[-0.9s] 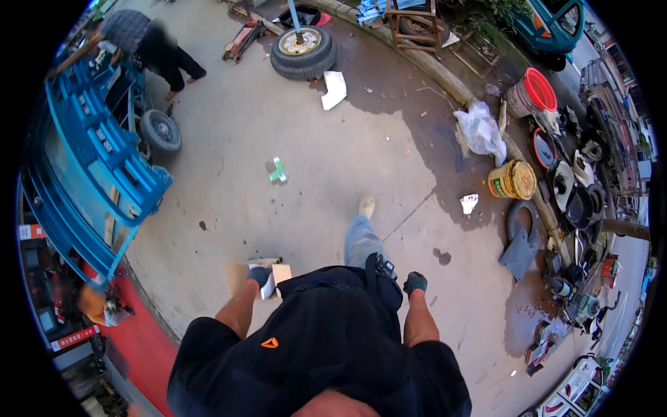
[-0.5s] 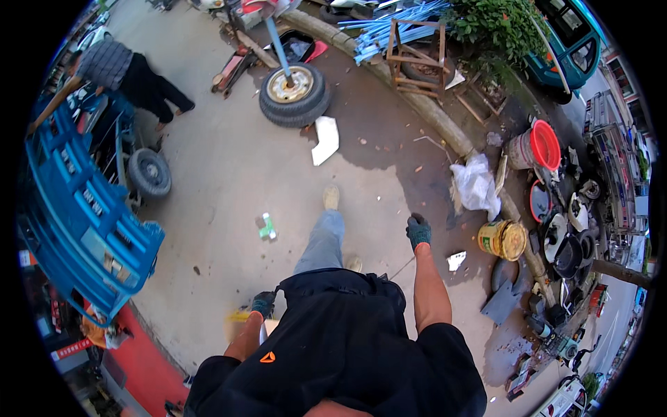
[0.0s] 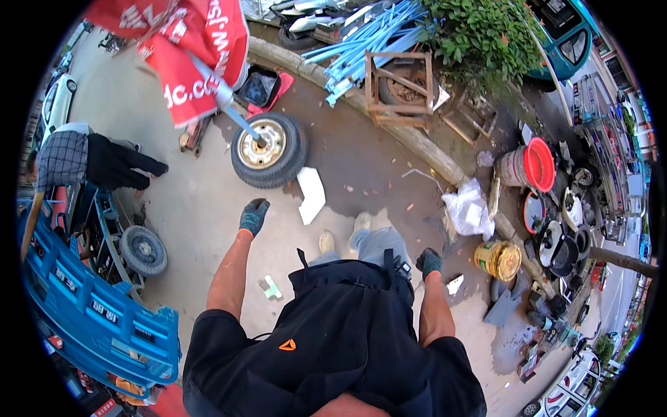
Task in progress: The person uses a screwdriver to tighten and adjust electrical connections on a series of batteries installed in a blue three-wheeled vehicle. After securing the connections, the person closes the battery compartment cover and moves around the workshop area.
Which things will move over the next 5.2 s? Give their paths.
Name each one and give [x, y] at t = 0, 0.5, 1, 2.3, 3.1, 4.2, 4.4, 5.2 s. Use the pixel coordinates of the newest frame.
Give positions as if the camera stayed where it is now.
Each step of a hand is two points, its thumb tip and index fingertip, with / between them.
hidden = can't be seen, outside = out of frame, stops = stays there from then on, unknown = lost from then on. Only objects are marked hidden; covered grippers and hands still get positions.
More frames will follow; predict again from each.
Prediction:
bundle of light blue metal tubes: [372, 44] [372, 44] [372, 44] [331, 40] [331, 43] [326, 46] stops
left hand: [266, 202]/[265, 202] [274, 175]/[273, 179] [305, 96]/[304, 102] [295, 42]/[300, 45] [287, 50]/[289, 54] [289, 48]/[289, 55] [294, 45]/[297, 55] [292, 44]/[295, 51]
right hand: [425, 250]/[423, 249] [403, 140]/[403, 138] [381, 99]/[381, 99] [337, 97]/[339, 100] [356, 71]/[355, 73] [341, 75]/[345, 82] [348, 79]/[349, 82] [355, 70]/[353, 72]

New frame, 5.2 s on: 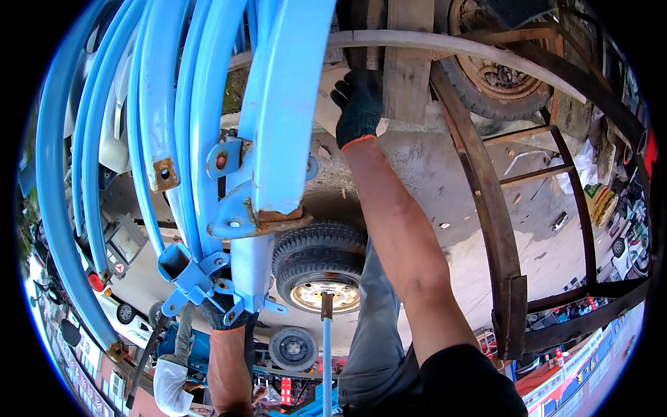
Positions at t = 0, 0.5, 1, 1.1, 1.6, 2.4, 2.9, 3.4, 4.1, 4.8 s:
weathered wooden plank: hidden hidden hidden hidden [343, 87] [347, 135] [346, 155] [379, 237] [425, 338] [418, 378]
thin wooden slat: [443, 43] [443, 43] [443, 43] [443, 43] [443, 43] [422, 157] [421, 189] [421, 176] [434, 121] [434, 121]
bundle of light blue metal tubes: [208, 104] [208, 131] [215, 135] [220, 136] [181, 136] [251, 178] outside outside outside outside
left hand: [187, 270]/[205, 244] [186, 269]/[202, 244] [189, 278]/[201, 254] [189, 274]/[200, 249] [185, 281]/[203, 264] [273, 257]/[288, 239] [261, 294]/[276, 279] [275, 294]/[293, 279] [426, 373]/[436, 349] [422, 391]/[423, 374]
right hand: [358, 66]/[354, 69] [327, 59]/[319, 55] [309, 58]/[306, 56] [302, 61]/[308, 54] [331, 160]/[332, 148] [357, 220]/[354, 203] [358, 260]/[365, 247] [387, 365]/[388, 352] [418, 379]/[418, 361] [536, 325]/[534, 319]

